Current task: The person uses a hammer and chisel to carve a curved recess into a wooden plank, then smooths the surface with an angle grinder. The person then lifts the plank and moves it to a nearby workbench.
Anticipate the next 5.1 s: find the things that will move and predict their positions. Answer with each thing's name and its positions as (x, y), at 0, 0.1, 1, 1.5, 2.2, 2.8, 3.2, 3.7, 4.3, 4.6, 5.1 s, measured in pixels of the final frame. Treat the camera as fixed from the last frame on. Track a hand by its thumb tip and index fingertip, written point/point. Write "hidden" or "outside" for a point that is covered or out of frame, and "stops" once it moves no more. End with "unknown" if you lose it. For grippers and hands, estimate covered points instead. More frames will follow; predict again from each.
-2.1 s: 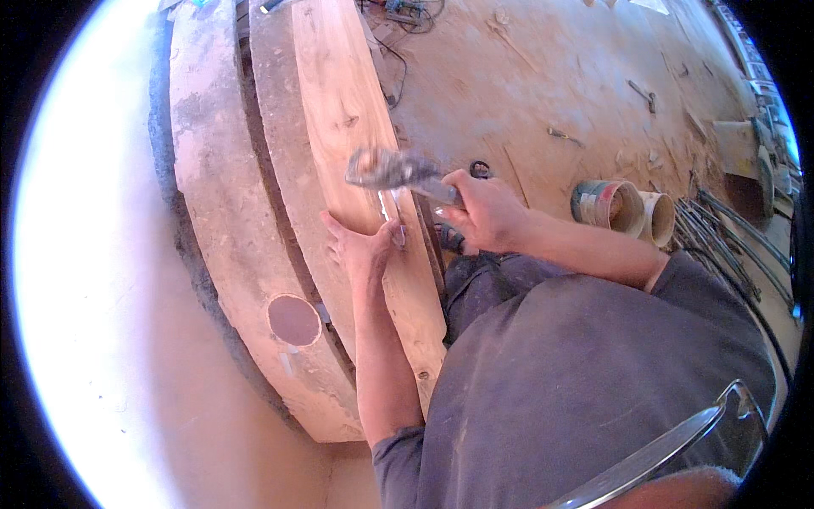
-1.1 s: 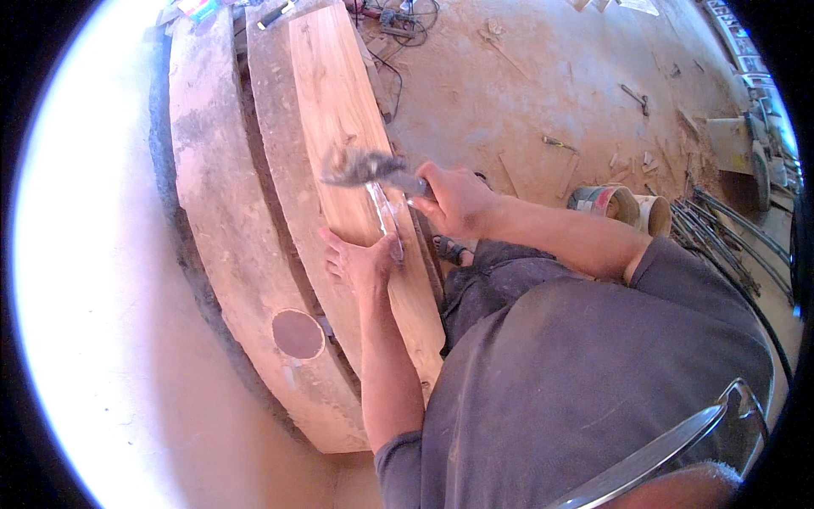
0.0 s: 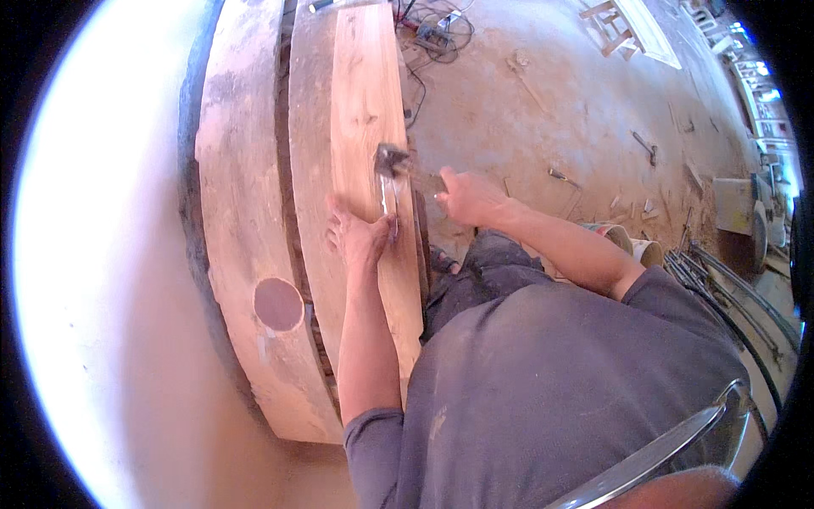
hammer with wooden handle: (425, 177) (421, 167) (417, 219) (413, 210) (424, 213) (425, 227) (428, 219) (411, 171) (415, 175) (419, 177) (411, 185)
left hand: (394, 221)/(326, 202) (393, 232)/(328, 217) (369, 255)/(334, 241) (360, 259)/(334, 240) (375, 250)/(337, 240) (369, 254)/(330, 233) (392, 238)/(329, 231) (391, 234)/(326, 232) stops
right hand: (440, 195)/(450, 183) (440, 196)/(451, 183) (439, 235)/(444, 215) (442, 236)/(450, 218) (447, 234)/(453, 216) (446, 242)/(452, 226) (450, 232)/(456, 217) (433, 191)/(440, 176) (431, 190)/(440, 174) (435, 197)/(444, 183) (439, 205)/(444, 190)

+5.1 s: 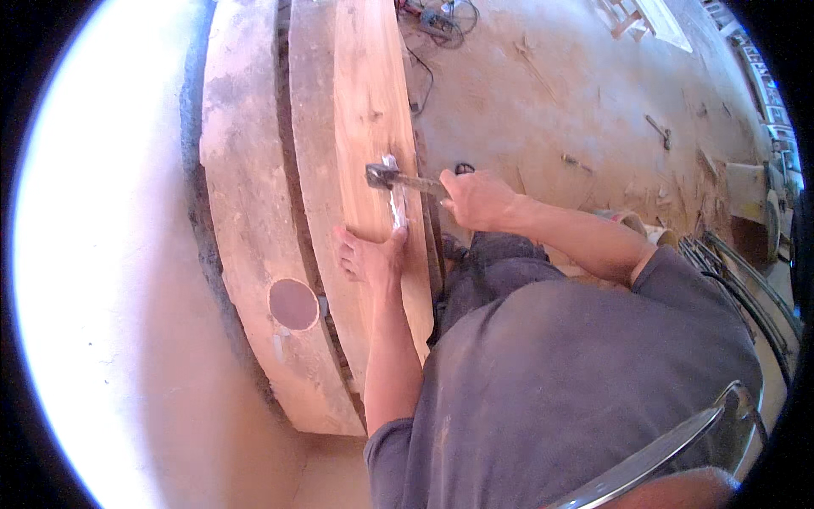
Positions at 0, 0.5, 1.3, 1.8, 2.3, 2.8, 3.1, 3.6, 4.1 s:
hammer with wooden handle: (420, 185) (414, 205) (505, 163) (619, 143) (566, 71) outside (298, 11) (309, 30) (298, 29)
long-bladed tool with yellow and black handle: outside outside outside outside outside outside outside outside (334, 5)
left hand: (400, 231)/(333, 231) (393, 240)/(326, 234) (384, 326)/(343, 362) (408, 358)/(403, 357) (407, 337)/(399, 347) (445, 323)/(441, 339) (454, 303)/(449, 323) (477, 266)/(471, 301) (499, 247)/(505, 305)
right hand: (449, 204)/(454, 189) (457, 221)/(456, 206) (531, 177)/(529, 164) (611, 133)/(612, 136) (562, 74)/(564, 78) outside (281, 8)/(283, 15) (317, 8)/(314, 7) (334, 6)/(335, 14)

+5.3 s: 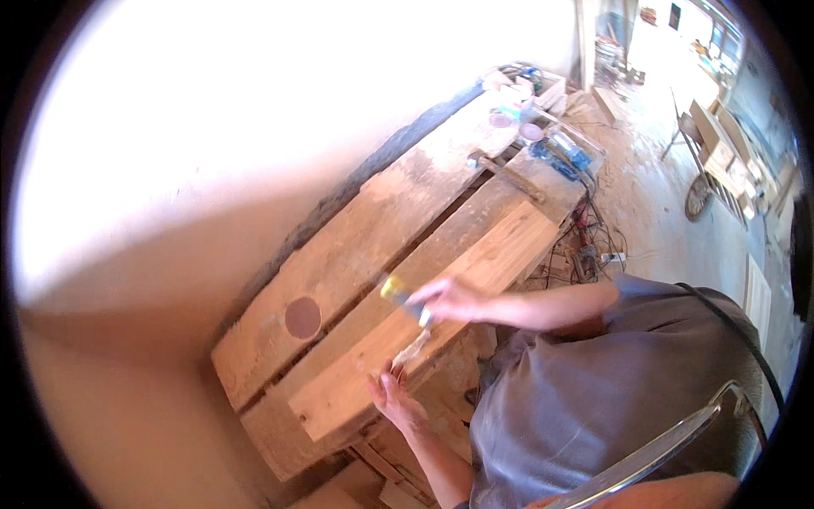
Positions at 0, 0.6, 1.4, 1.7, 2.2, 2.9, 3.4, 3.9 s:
long-bladed tool with yellow and black handle: (415, 309) (422, 400) hidden hidden hidden (458, 368) (446, 385) (456, 392)
left hand: (381, 377)/(376, 369) (382, 348)/(379, 353) (391, 302)/(387, 307) (397, 298)/(392, 302) (406, 305)/(402, 310) (425, 325)/(421, 331) (435, 335)/(431, 342) (450, 349)/(447, 357)
right hand: (422, 310)/(405, 300) (447, 207)/(446, 190) (439, 133)/(440, 125) (433, 151)/(427, 141) (415, 158)/(407, 156) (420, 151)/(412, 143) (385, 185)/(377, 176) (391, 190)/(381, 189)

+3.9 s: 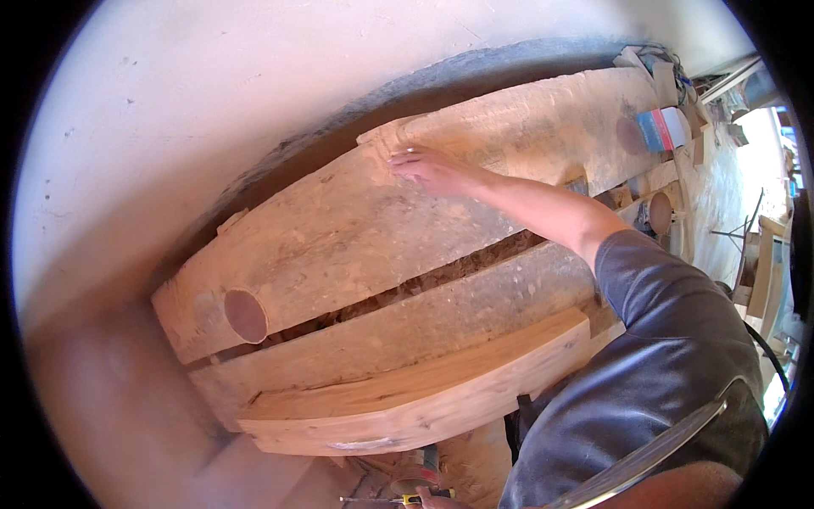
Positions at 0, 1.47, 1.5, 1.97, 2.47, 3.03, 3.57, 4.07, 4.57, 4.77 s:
long-bladed tool with yellow and black handle: (407, 500) (452, 495) (453, 494) (433, 493) (415, 429) (403, 420) (449, 407) (435, 409) (405, 417) (399, 425)
left hand: (414, 462)/(408, 465) (459, 484)/(458, 488) (460, 484)/(460, 488) (437, 489)/(440, 486) (435, 443)/(423, 429) (461, 488)/(455, 484) (490, 477)/(483, 475) (477, 480)/(470, 478) (482, 477)/(475, 475) (486, 477)/(479, 475)
right hand: (406, 166)/(390, 157) (378, 433)/(369, 429) (380, 431)/(371, 427) (366, 435)/(347, 426) (451, 434)/(423, 420) (431, 419)/(403, 411) (477, 404)/(443, 401) (459, 411)/(426, 401) (433, 414)/(398, 410) (421, 424)/(387, 422)

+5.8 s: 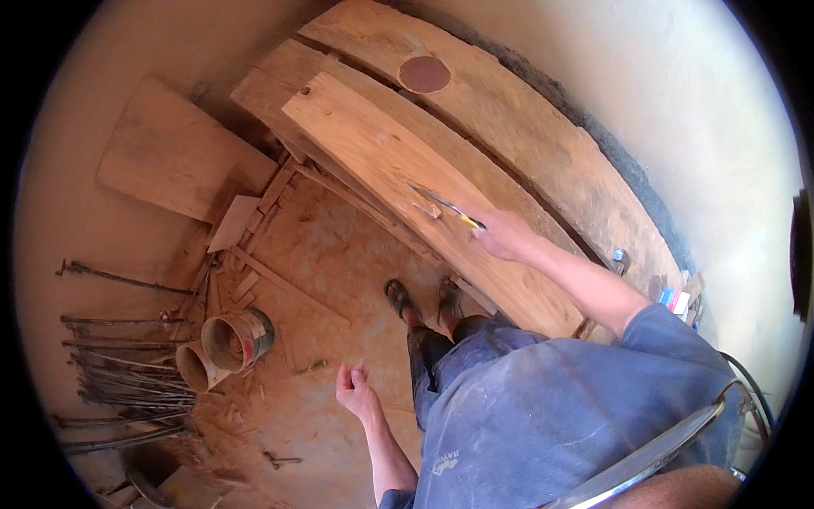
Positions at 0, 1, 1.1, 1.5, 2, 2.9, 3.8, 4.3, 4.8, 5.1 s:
long-bladed tool with yellow and black handle: (458, 211) (442, 233) (466, 252) (464, 249) (441, 191) (480, 248) (389, 260) (347, 230) (342, 217) (339, 203)
left hand: (354, 370)/(346, 364) (355, 349)/(346, 343) (355, 352)/(348, 346) (358, 349)/(350, 341) (367, 340)/(357, 333) (352, 318)/(344, 308) (299, 175)/(307, 166) (340, 86)/(341, 73) (359, 98)/(362, 87) (353, 99)/(360, 87)
right hand: (477, 230)/(456, 203) (462, 256)/(444, 231) (483, 272)/(465, 246) (482, 273)/(465, 247) (469, 215)/(451, 194) (490, 277)/(483, 250) (368, 270)/(396, 260) (336, 238)/(367, 234) (333, 224)/(359, 220) (332, 211)/(356, 204)

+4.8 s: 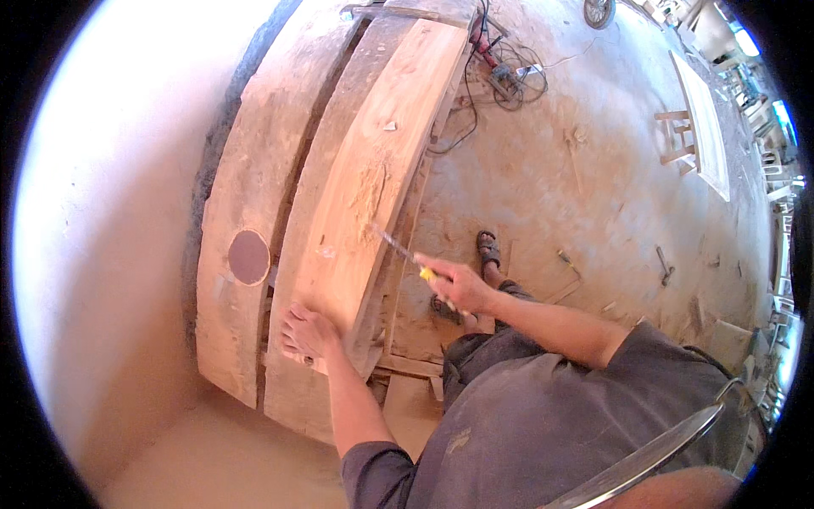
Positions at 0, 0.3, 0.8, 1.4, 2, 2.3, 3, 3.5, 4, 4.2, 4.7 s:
long-bladed tool with yellow and black handle: (421, 267) (408, 276) (431, 262) (425, 223) (431, 220) (382, 242) (465, 244) (483, 231) (428, 214) (425, 267) (397, 325)
left hand: (295, 307)/(283, 311) (298, 313)/(284, 313) (296, 312)/(281, 313) (295, 312)/(283, 310) (289, 315)/(279, 314) (286, 314)/(275, 314) (346, 270)/(315, 260) (395, 184)/(361, 157) (318, 291)/(267, 310) (281, 339)/(262, 359) (282, 338)/(275, 347)
right hand: (431, 272)/(417, 249) (419, 280)/(402, 260) (439, 269)/(425, 245) (433, 243)/(421, 219) (429, 228)/(425, 214) (374, 245)/(381, 241) (455, 251)/(459, 243) (480, 238)/(479, 234) (432, 226)/(414, 200) (430, 268)/(409, 243) (400, 327)/(381, 302)

